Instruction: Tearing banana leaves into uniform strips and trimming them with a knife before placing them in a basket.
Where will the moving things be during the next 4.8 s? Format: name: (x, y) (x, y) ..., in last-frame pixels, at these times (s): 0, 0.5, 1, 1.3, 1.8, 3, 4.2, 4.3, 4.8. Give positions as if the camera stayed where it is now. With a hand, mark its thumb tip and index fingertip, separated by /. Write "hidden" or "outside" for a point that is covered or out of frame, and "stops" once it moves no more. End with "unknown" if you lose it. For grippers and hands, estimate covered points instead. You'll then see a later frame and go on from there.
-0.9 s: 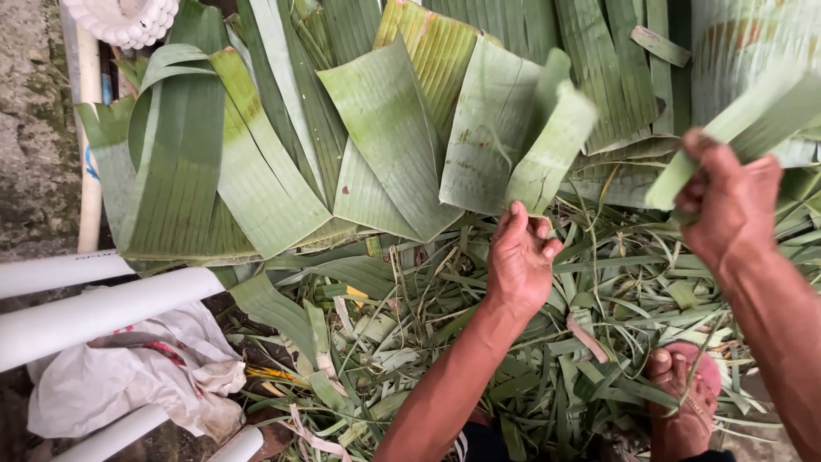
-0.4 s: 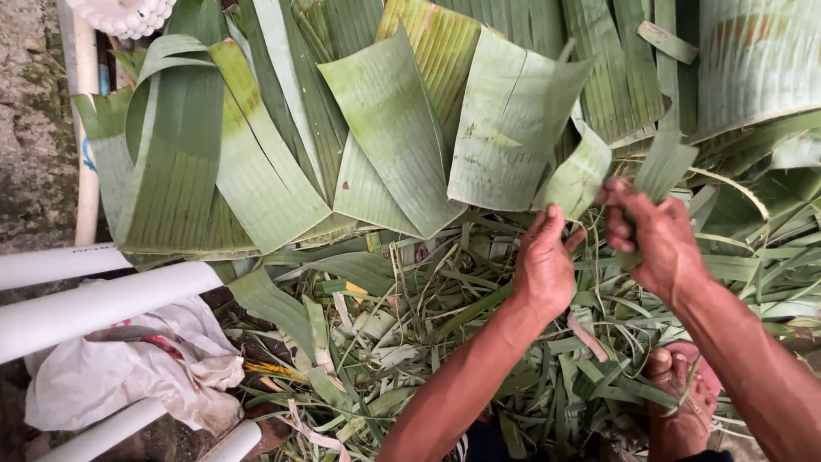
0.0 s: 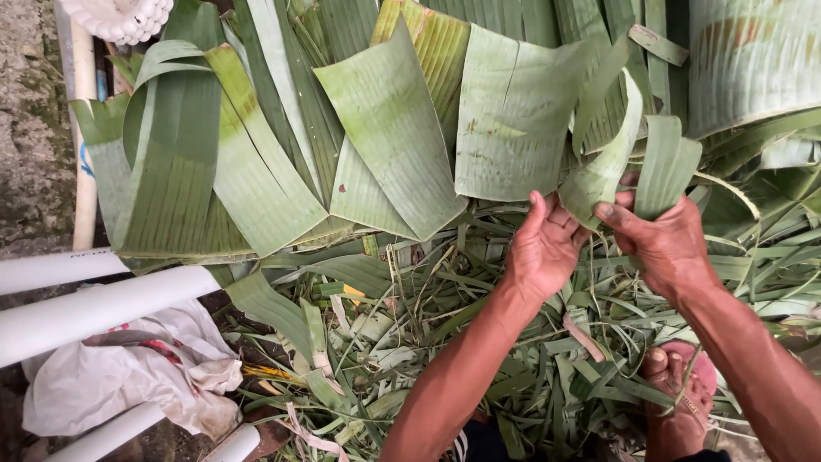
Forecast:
pale green banana leaf piece: (600, 173) (594, 171) (616, 156) (605, 158) (593, 164) (595, 169) (599, 172) (603, 170) (568, 170)
bunch of banana leaf strips: (665, 167) (665, 169) (687, 161) (684, 157) (675, 157) (660, 162) (691, 151) (736, 126) (683, 158)
left hand: (538, 195)/(569, 188) (542, 201)/(555, 185) (557, 197)/(575, 191) (554, 207)/(578, 196) (547, 215)/(567, 206) (558, 221)/(559, 222) (564, 226)/(563, 219) (560, 225)/(556, 223) (543, 219)/(543, 210)
right hand: (608, 212)/(623, 183) (617, 203)/(623, 185) (626, 206)/(646, 199) (622, 203)/(638, 193) (617, 205)/(628, 190) (604, 209)/(626, 205) (623, 184)/(648, 172) (663, 150)/(708, 135) (630, 172)/(629, 183)

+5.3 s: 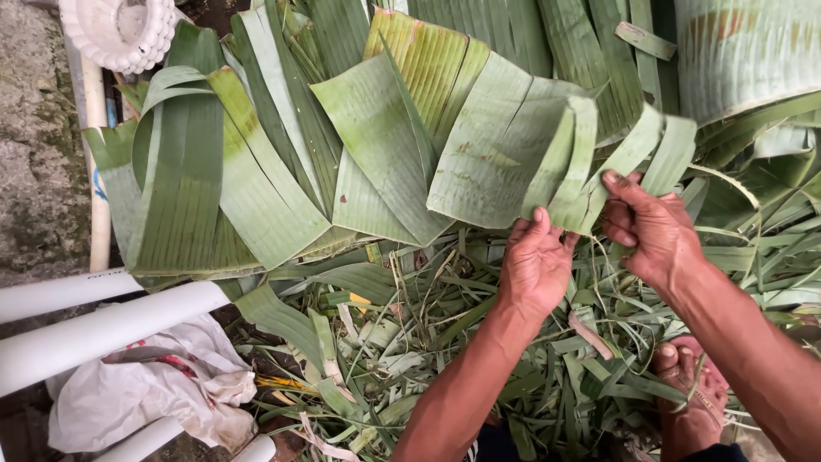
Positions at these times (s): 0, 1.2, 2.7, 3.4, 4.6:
bunch of banana leaf strips: (670, 157) (678, 146) (653, 156) (703, 127) (652, 162)
left hand: (540, 216)/(540, 220) (550, 216)/(547, 222) (548, 215)/(545, 219) (545, 205)/(545, 210) (571, 226)/(554, 211)
right hand: (612, 177)/(620, 184) (618, 184)/(622, 179) (597, 189)/(607, 194) (635, 147)/(652, 161) (609, 201)/(606, 200)

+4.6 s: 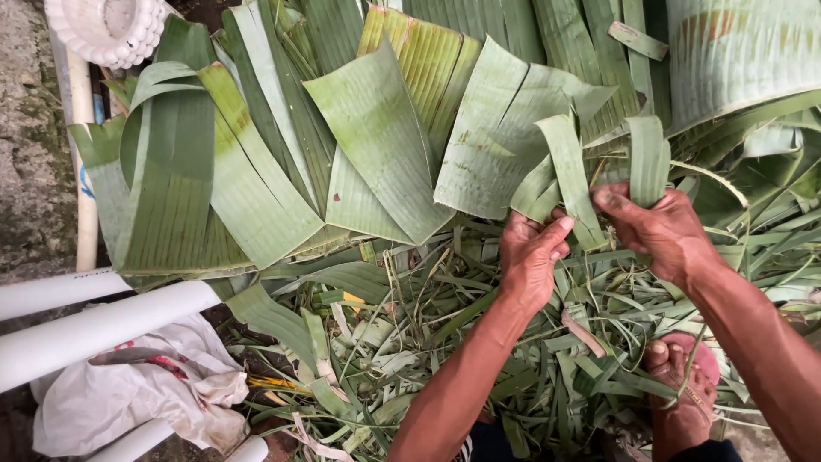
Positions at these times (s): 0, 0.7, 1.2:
bunch of banana leaf strips: (648, 160) (637, 167) (632, 171)
left hand: (567, 224)/(550, 209) (567, 225)/(550, 188) (564, 219)/(551, 197)
right hand: (605, 199)/(602, 198) (595, 214)/(595, 208) (592, 218)/(591, 212)

